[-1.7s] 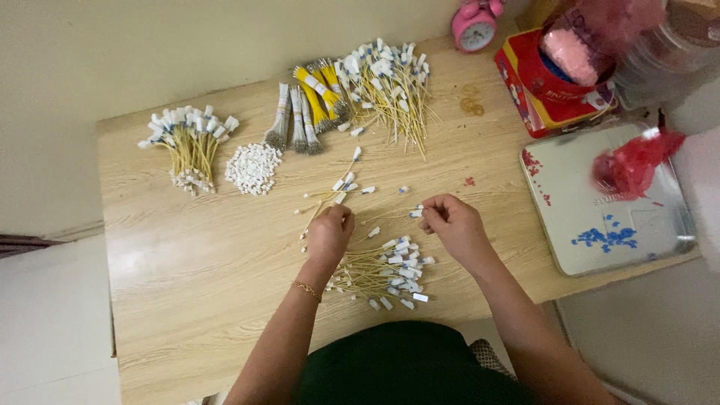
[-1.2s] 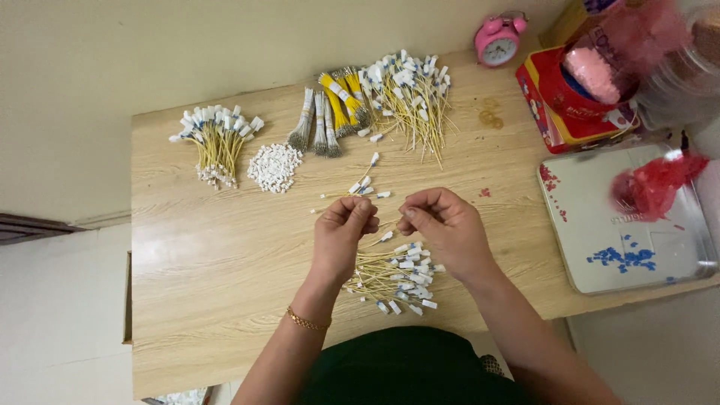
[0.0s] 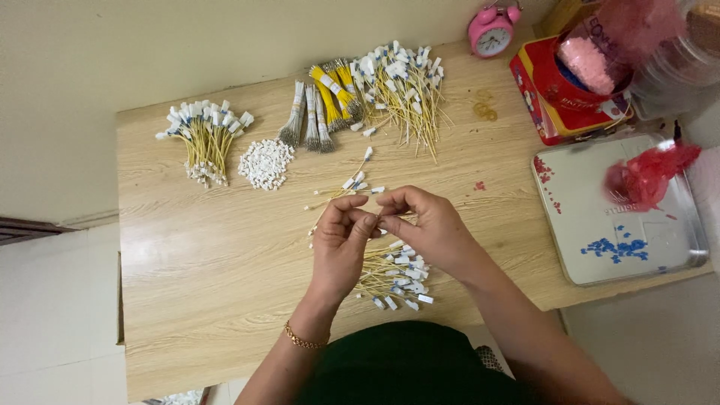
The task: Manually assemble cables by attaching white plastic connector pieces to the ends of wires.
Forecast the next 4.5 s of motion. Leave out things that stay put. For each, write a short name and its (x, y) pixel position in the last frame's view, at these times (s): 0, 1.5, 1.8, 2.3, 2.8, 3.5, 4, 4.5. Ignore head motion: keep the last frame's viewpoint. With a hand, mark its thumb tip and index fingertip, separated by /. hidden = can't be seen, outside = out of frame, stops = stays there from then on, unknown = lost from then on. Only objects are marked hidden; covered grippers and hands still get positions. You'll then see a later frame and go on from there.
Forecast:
yellow wire with white connectors: (379, 217) (371, 219) (369, 219) (368, 224) (377, 254) hidden hidden hidden
yellow wire with white connectors: hidden hidden hidden hidden (398, 218) (395, 229) (387, 209) (398, 227)
left hand: (371, 216)/(364, 197) (362, 211)/(357, 202) (357, 210)/(353, 198) (361, 216)/(355, 200) (346, 261)/(345, 258) (370, 240)/(368, 229) (367, 209)/(366, 204) (359, 209)/(357, 201)
right hand: (382, 223)/(379, 207) (375, 225)/(374, 219) (380, 227)/(372, 218) (373, 227)/(365, 220) (452, 211)/(451, 204) (465, 210)/(469, 209) (419, 207)/(417, 198) (375, 220)/(372, 217)

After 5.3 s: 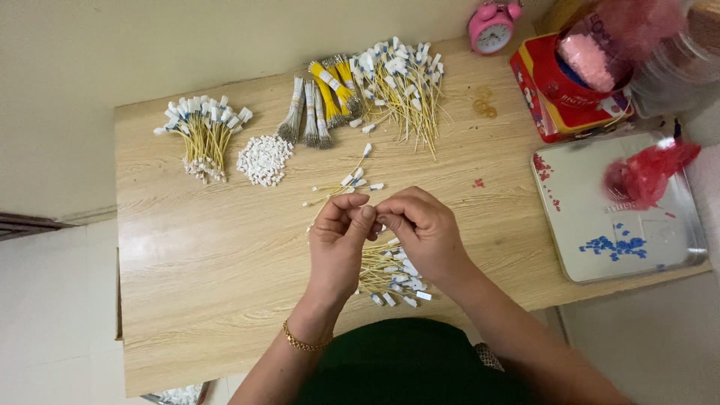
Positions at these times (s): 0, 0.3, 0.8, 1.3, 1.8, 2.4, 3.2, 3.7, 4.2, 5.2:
yellow wire with white connectors: (378, 215) (372, 217) (364, 214) (369, 256) hidden hidden hidden hidden hidden hidden
yellow wire with white connectors: (399, 209) (399, 209) (399, 209) (399, 209) (393, 227) (375, 202) (378, 218) (379, 223) (377, 223) hidden
left hand: (368, 209)/(364, 199) (359, 210)/(356, 196) (359, 214)/(359, 203) (340, 258)/(334, 260) (365, 231)/(363, 227) (352, 207)/(349, 198) (367, 215)/(366, 201) (369, 220)/(365, 202) (367, 219)/(363, 198) (324, 250)/(321, 244)
right hand: (380, 213)/(376, 209) (379, 220)/(373, 214) (364, 223)/(360, 214) (466, 210)/(465, 205) (473, 205)/(477, 206) (403, 208)/(404, 200) (378, 216)/(377, 213) (380, 219)/(377, 217) (387, 223)/(380, 218) (476, 195)/(481, 190)

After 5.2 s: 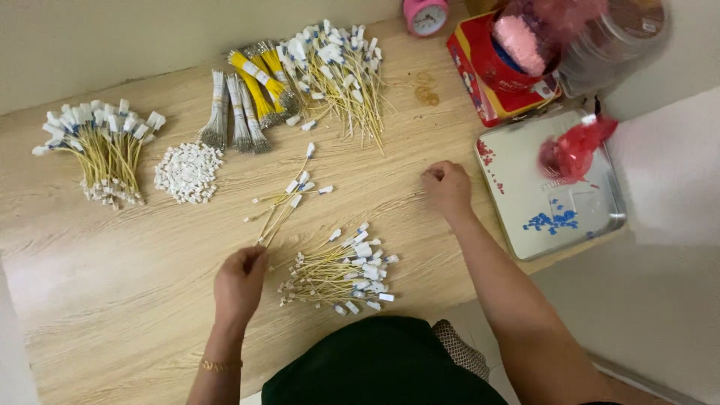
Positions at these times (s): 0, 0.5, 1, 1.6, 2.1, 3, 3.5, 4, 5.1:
yellow wire with white connectors: (291, 195) (291, 195) (270, 197) (323, 192) (316, 227) (317, 250) (321, 247) (330, 278) hidden
left hand: (271, 260)/(267, 253) (262, 218)/(256, 204) (260, 198)/(253, 186) (280, 209)/(282, 196) (304, 224)/(302, 213) (313, 239)/(302, 212) (320, 246)/(313, 226) (301, 287)/(300, 291) (317, 230)/(319, 229)
right hand: (425, 180)/(430, 173) (430, 179)/(431, 177) (392, 182)/(393, 171) (321, 220)/(321, 204) (318, 222)/(318, 220) (323, 241)/(321, 241) (327, 249)/(322, 248) (427, 204)/(427, 198) (428, 192)/(432, 189)

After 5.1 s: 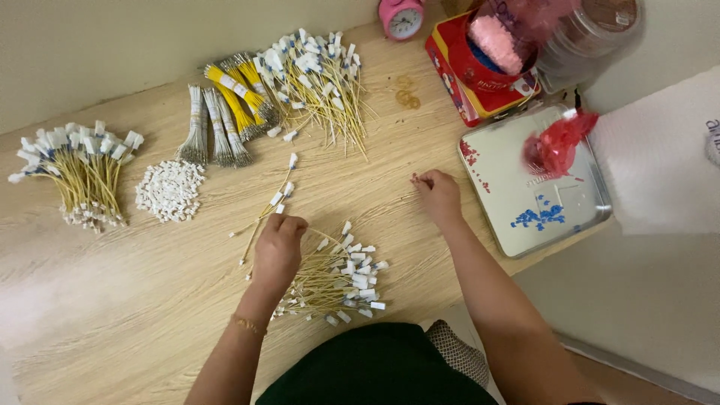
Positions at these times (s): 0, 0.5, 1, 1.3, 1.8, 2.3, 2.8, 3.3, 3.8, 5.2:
yellow wire with white connectors: (327, 236) (296, 214) (296, 234) (286, 247) (248, 253) (249, 255) (255, 254) (269, 241) (257, 249) (259, 253)
left hand: (305, 229)/(306, 227) (287, 235)/(280, 226) (266, 234)/(269, 233) (252, 239)/(256, 236) (238, 249)/(233, 235) (239, 253)/(229, 236) (242, 251)/(236, 233) (237, 252)/(234, 240) (236, 251)/(235, 239) (251, 250)/(241, 235)
right hand: (416, 186)/(420, 182) (418, 194)/(419, 186) (344, 211)/(337, 203) (300, 237)/(292, 227) (260, 251)/(253, 250) (255, 258)/(252, 251) (266, 257)/(261, 250) (289, 225)/(292, 216) (274, 246)/(268, 236) (268, 254)/(261, 251)

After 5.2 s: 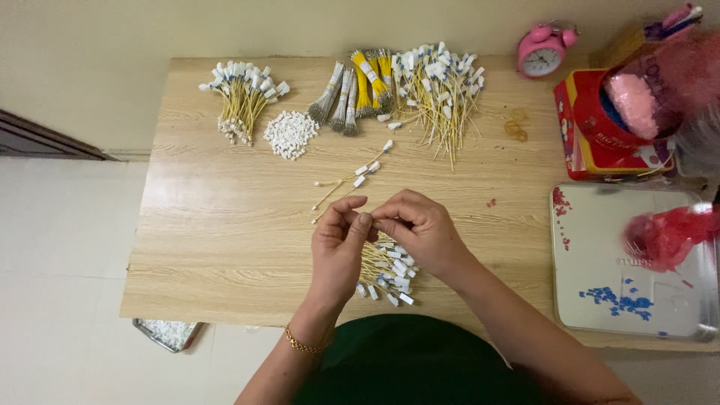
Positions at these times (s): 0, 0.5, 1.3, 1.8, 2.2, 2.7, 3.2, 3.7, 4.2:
yellow wire with white connectors: (336, 200) (336, 200) (336, 200) (336, 200) (345, 196) (384, 230) (393, 213) (376, 230) (372, 239)
left hand: (366, 214)/(363, 199) (364, 223)/(362, 208) (316, 243)/(310, 234) (317, 237)/(312, 234) (319, 214)/(314, 208) (362, 219)/(362, 211) (367, 224)/(361, 211) (367, 231)/(361, 213) (369, 239)/(362, 216)
right hand: (377, 224)/(373, 218) (372, 237)/(369, 227) (487, 225)/(492, 225) (496, 232)/(497, 233) (505, 214)/(504, 211) (431, 208)/(428, 203) (392, 228)/(391, 217) (380, 230)/(380, 225) (377, 245)/(378, 240)

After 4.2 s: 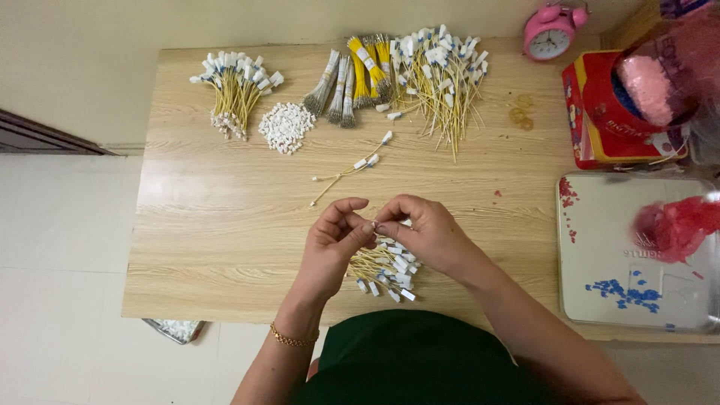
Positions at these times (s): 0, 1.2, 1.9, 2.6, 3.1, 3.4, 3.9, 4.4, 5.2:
yellow wire with white connectors: (376, 226) (388, 237) hidden hidden hidden hidden hidden hidden hidden
yellow wire with white connectors: (345, 173) (345, 173) (345, 173) (358, 164) (368, 197) (376, 207) (370, 219) (370, 220) (363, 221)
left hand: (371, 227)/(363, 203) (369, 244)/(370, 226) (316, 215)/(309, 207) (339, 181)/(334, 173) (357, 201)/(357, 192) (360, 208)/(356, 196) (362, 214)/(357, 197) (361, 216)/(357, 197) (358, 220)/(352, 201)
right hand: (380, 232)/(380, 227) (404, 231)/(398, 222) (491, 210)/(496, 211) (444, 190)/(442, 185) (375, 197)/(371, 193) (372, 206)/(370, 205) (374, 212)/(371, 213) (376, 222)/(374, 219) (368, 225)/(365, 215)

